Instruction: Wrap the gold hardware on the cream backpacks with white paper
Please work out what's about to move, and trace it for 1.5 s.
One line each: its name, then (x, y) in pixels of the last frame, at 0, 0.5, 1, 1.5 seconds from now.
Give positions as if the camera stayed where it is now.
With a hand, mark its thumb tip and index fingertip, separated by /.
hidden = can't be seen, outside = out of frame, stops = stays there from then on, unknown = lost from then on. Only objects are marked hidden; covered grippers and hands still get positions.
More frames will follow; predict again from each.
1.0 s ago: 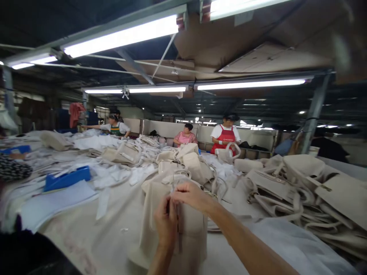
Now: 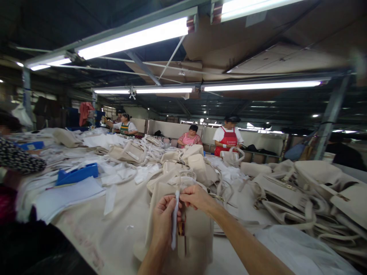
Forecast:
folded white paper wrap: (175, 219) (177, 217) (176, 202) (178, 209)
left hand: (179, 197)/(178, 202) (178, 199)/(171, 206) (175, 202)/(171, 208) unknown
right hand: (181, 199)/(184, 204) (181, 196)/(177, 190) (178, 192)/(179, 191) (172, 203)/(174, 192)

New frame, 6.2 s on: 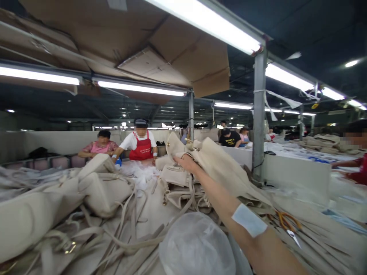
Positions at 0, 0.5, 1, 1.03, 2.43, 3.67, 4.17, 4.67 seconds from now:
cream backpack with gold clasp: (175, 150) (116, 234) hidden hidden hidden hidden hidden hidden

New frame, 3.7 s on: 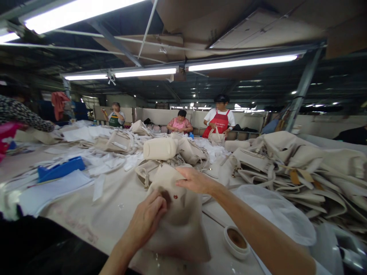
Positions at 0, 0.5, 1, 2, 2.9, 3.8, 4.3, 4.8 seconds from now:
cream backpack with gold clasp: (175, 215) (169, 210) (175, 197) (174, 212) (173, 208) (174, 199) (170, 195) (175, 207)
left hand: (164, 203)/(162, 215) (174, 177)/(177, 171) (209, 177)/(206, 179) (200, 180)/(202, 187) (196, 183)/(198, 182) (199, 195)/(205, 198) (190, 192)/(194, 186) (179, 194)/(183, 199)
right hand: (176, 183)/(178, 182) (170, 190)/(164, 187) unknown

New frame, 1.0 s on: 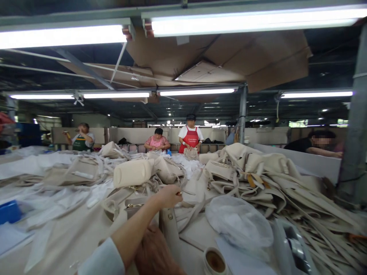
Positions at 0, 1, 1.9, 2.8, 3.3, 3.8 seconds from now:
cream backpack with gold clasp: (146, 233) (143, 254) (143, 248) (145, 236) (140, 232) (144, 247)
left hand: (182, 199)/(178, 202) (172, 205)/(174, 213) (168, 209)/(170, 208) (172, 223)/(178, 225) (161, 223)/(165, 214) (146, 229)/(153, 234)

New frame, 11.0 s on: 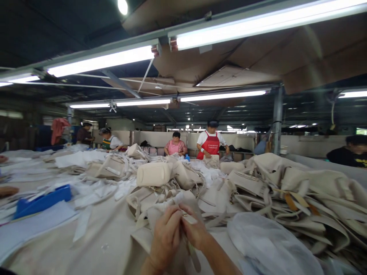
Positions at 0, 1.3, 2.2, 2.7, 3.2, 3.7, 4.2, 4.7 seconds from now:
cream backpack with gold clasp: (169, 233) (164, 243) (162, 241) (163, 242) (166, 240) (162, 237) (164, 228) (164, 221)
left hand: (177, 219)/(187, 216) (173, 225)/(171, 226) (172, 223)/(169, 223) (173, 224)/(170, 223) (169, 223)/(164, 216) (160, 206)/(155, 210) (167, 206)/(165, 205) (168, 197)/(168, 195)

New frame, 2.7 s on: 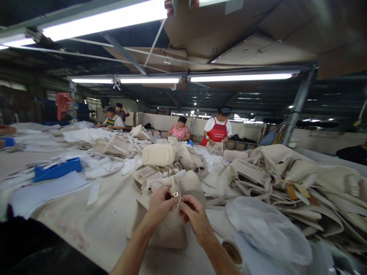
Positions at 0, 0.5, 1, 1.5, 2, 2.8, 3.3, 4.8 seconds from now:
cream backpack with gold clasp: (169, 214) (172, 213) (168, 210) (170, 203) (170, 197) (168, 200) (164, 198) (162, 202)
white paper sheet: hidden hidden hidden (273, 271) (273, 271) (265, 261) (204, 198) (185, 206)
left hand: (180, 201)/(176, 199) (176, 199)/(171, 193) (168, 184)/(162, 187) (175, 185)/(171, 184) (175, 177)/(174, 175) (173, 183)/(166, 177) (170, 183)/(174, 190) (174, 189)/(167, 186)
right hand: (178, 201)/(179, 204) (179, 208)/(179, 208) (174, 228)/(174, 229) (177, 237)/(173, 235) (226, 250)/(224, 246) (272, 249)/(261, 249) (206, 211)/(199, 204) (188, 184)/(190, 189)

